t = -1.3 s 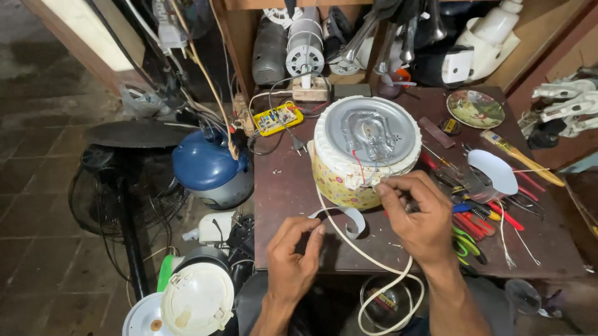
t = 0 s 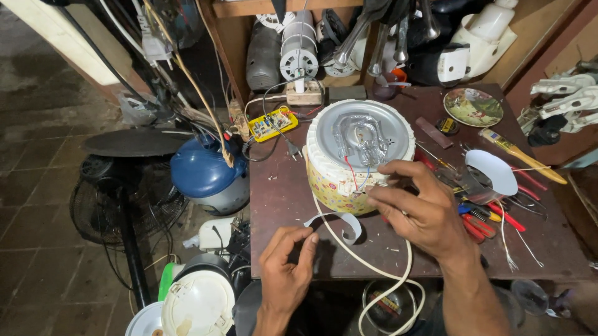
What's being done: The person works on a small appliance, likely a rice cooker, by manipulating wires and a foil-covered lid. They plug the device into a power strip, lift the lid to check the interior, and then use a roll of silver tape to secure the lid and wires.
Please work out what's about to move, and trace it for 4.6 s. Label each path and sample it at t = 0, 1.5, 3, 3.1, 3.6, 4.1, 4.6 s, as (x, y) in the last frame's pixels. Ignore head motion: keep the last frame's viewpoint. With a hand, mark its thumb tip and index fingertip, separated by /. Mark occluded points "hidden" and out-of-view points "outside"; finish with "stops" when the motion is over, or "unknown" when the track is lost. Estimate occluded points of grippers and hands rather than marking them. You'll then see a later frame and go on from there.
right hand: (375, 199)/(373, 194) (371, 202)/(370, 189) (365, 194)/(363, 187) (362, 193)/(358, 188) (361, 192)/(366, 178) (366, 185)/(365, 180) (367, 198)/(363, 183)

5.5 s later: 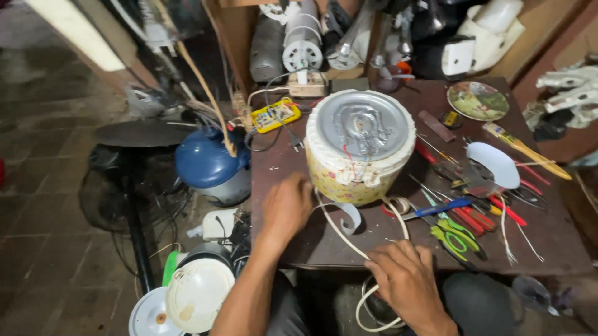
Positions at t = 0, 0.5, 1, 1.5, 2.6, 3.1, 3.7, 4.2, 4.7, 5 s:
yellow floral rice cooker: (357, 159) (361, 157) (370, 150) (376, 150) (370, 156) (372, 156) (373, 149) stops
round metal lid with foil tape: (363, 126) (363, 126) (377, 124) (385, 120) (385, 126) stops
white power cord with plug: (353, 246) (313, 237) (313, 237) (313, 237) (313, 237) (313, 237) (318, 211) (311, 172) (320, 145) (335, 141)
left hand: (307, 185)/(309, 187) (304, 146)/(311, 153) (314, 148)/(317, 141) (332, 175)/(330, 167) (327, 167)/(328, 156) (322, 162)/(326, 153) (318, 150)/(302, 142) (298, 101)/(272, 109) (252, 45)/(275, 63) (290, 77)/(285, 70)
right hand: (368, 264)/(367, 257) (370, 190)/(428, 131) (439, 91)/(422, 101) (425, 58)/(389, 85) (337, 100)/(347, 108) (322, 128)/(328, 126) (373, 177)/(368, 155) (364, 156)/(362, 142) (290, 72)/(298, 50) (323, 50)/(328, 50)

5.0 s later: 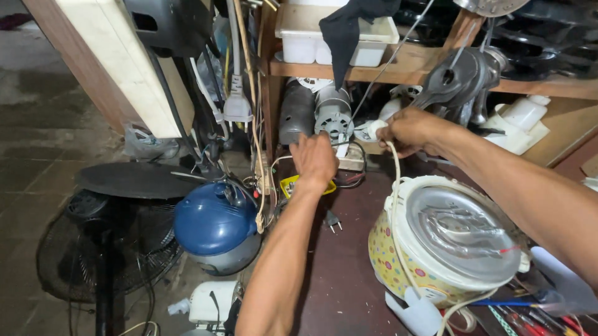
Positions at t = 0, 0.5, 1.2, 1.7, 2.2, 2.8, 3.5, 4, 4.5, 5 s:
white power cord with plug: (397, 238) (393, 225) (404, 225) (404, 220) (409, 222) (412, 217) outside stops
curled white tape backing strip: (414, 313) (414, 313) (414, 313) (414, 313) (414, 313) (414, 313) (376, 237) outside hidden hidden
thin black cord with plug: (332, 220) (353, 258) (346, 263) (352, 269) stops
left hand: (335, 155)/(328, 146) (329, 228)/(329, 225) (316, 269)/(322, 257) (331, 259)/(328, 234) (334, 264)/(332, 239) (330, 260)/(325, 235) (383, 249)/(385, 250) outside outside outside
right hand: (379, 135)/(381, 135) (375, 144)/(373, 145) (376, 143)/(372, 149) (371, 150)/(367, 156) (363, 153)/(369, 154) (361, 156)/(367, 156) outside unknown

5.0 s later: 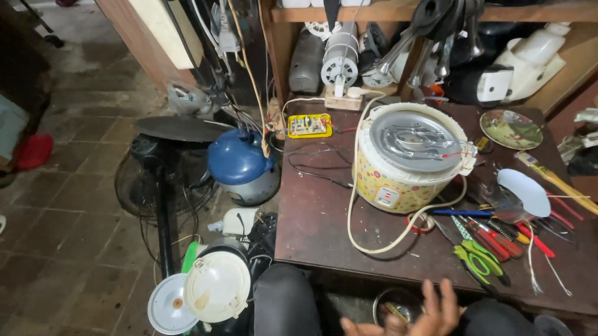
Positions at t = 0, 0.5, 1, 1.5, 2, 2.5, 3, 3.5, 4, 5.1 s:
yellow floral rice cooker: (406, 163) (406, 163) (406, 163) (402, 160) (399, 162) (403, 163) (412, 163) (416, 164) (460, 160) (460, 160)
round metal lid with foil tape: (417, 139) (417, 139) (417, 139) (417, 139) (408, 136) (414, 130) (417, 121) (421, 121) (425, 125) (419, 129)
left hand: (331, 301)/(352, 319) (342, 312)/(339, 325) (361, 223)/(365, 211) (363, 145)/(368, 151) (378, 140)/(381, 142) (389, 127)/(380, 121) (395, 111)/(408, 109) (401, 117)/(415, 112) (414, 126)/(417, 116) (392, 108)/(422, 106)
right hand: (352, 327)/(392, 320) (418, 317)/(416, 305) (451, 245)/(456, 219) (433, 197)/(457, 177) (436, 197)/(450, 180) (435, 194)/(450, 180) (434, 194)/(449, 179) (437, 193)/(451, 180) (444, 162)/(455, 153) (447, 165)/(445, 158)

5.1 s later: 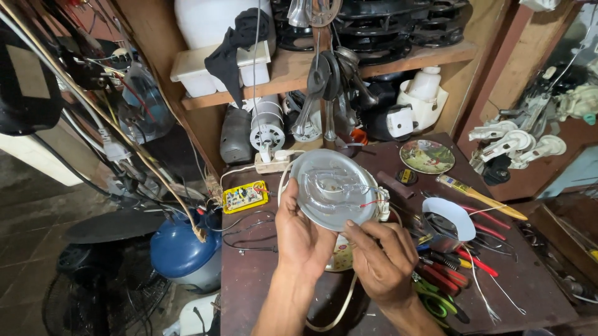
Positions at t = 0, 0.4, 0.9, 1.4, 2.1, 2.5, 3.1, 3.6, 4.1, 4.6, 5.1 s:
right hand: (356, 228)/(349, 223) (350, 236)/(352, 230) (361, 227)/(355, 226) (365, 225)/(354, 227) (359, 225)/(352, 229) (367, 225)/(352, 227) (371, 225)/(350, 227) (369, 225)/(350, 227) (372, 224)/(351, 226) (375, 226)/(351, 225) (363, 224)/(350, 226)

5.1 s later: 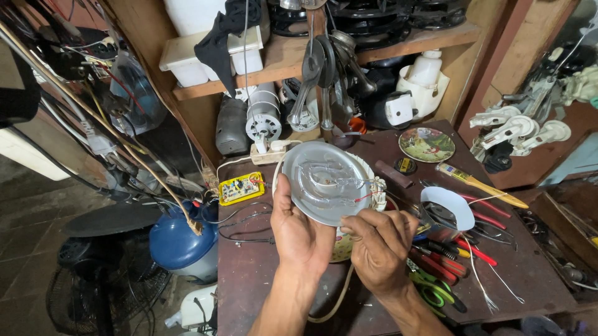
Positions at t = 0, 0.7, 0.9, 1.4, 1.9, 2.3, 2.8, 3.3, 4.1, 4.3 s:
round metal lid with foil tape: (325, 184) (325, 183) (325, 184) (326, 184) (328, 182) (328, 182) (337, 182) (344, 178) (340, 183) (339, 183)
left hand: (282, 178)/(310, 166) (281, 178)/(307, 166) (281, 178)/(307, 166) (284, 176)/(318, 166) (283, 176)/(317, 166) (283, 176)/(317, 166) (299, 171)/(339, 168) (354, 247)/(317, 230) (346, 243)/(322, 227) (342, 242)/(312, 243)
right hand: (358, 215)/(344, 217) (358, 217)/(343, 218) (359, 215)/(343, 217) (359, 217)/(343, 219) (360, 216)/(343, 219) (354, 216)/(343, 219) (354, 218)/(362, 214) (378, 211)/(381, 206) (376, 217)/(376, 213) (377, 216)/(375, 212)

